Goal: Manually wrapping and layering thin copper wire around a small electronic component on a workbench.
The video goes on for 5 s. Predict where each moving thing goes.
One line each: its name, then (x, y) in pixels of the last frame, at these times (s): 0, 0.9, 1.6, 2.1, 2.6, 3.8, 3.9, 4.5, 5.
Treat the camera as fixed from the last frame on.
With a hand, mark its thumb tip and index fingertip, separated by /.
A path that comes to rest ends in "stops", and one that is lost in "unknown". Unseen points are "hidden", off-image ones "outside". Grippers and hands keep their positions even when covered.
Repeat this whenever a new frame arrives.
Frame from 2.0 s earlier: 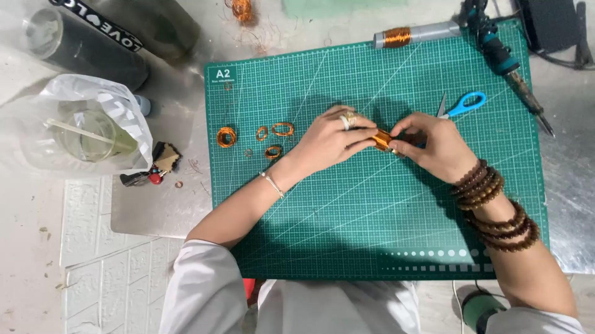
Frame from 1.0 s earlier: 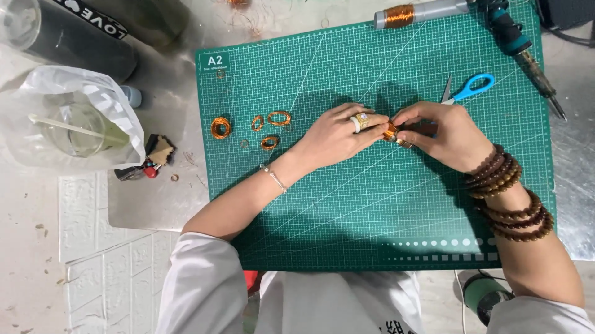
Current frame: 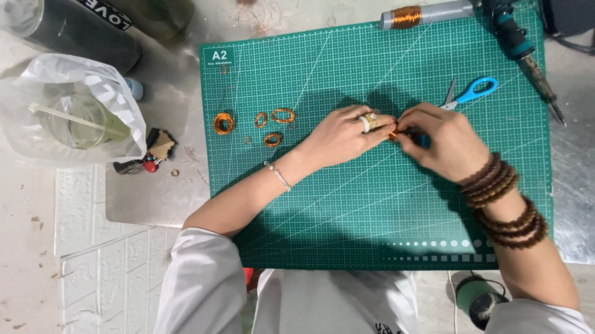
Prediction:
right hand: (397, 138)/(399, 127) (403, 130)/(408, 131) (402, 130)/(408, 135) (408, 138)/(404, 130) (408, 139)/(404, 128) (406, 138)/(400, 127) (405, 138)/(400, 127) (401, 137)/(401, 132) (399, 131)/(404, 131)

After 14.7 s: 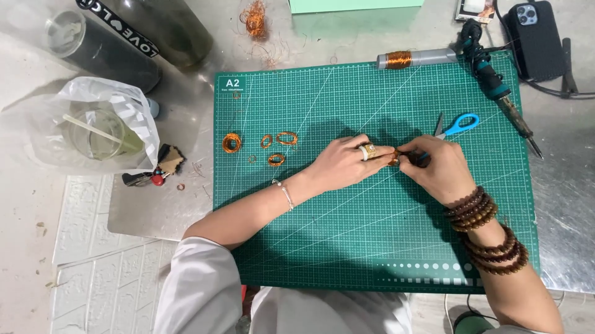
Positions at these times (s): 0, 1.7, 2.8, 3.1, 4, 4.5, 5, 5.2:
small copper-wound motor armature: (393, 159) (369, 154) stops
left hand: (382, 164)/(388, 157) (355, 159)/(365, 151) (356, 159)/(361, 152) stops
right hand: (402, 155)/(401, 150) (435, 319)/(446, 329) (364, 211)/(357, 216) (377, 151)/(373, 142) (378, 156)/(372, 145) stops

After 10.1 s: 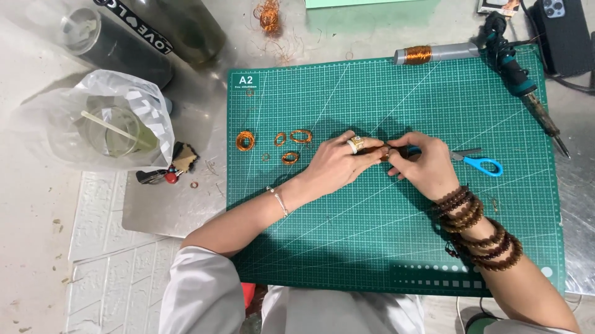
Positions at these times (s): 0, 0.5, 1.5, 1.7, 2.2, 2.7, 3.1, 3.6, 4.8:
left hand: (377, 160)/(384, 152) (378, 159)/(384, 151) (378, 160)/(383, 147) (377, 161)/(381, 149) (378, 158)/(382, 151) (377, 157)/(381, 152) (379, 159)/(382, 152) (380, 160)/(383, 154) (369, 156)/(372, 143)

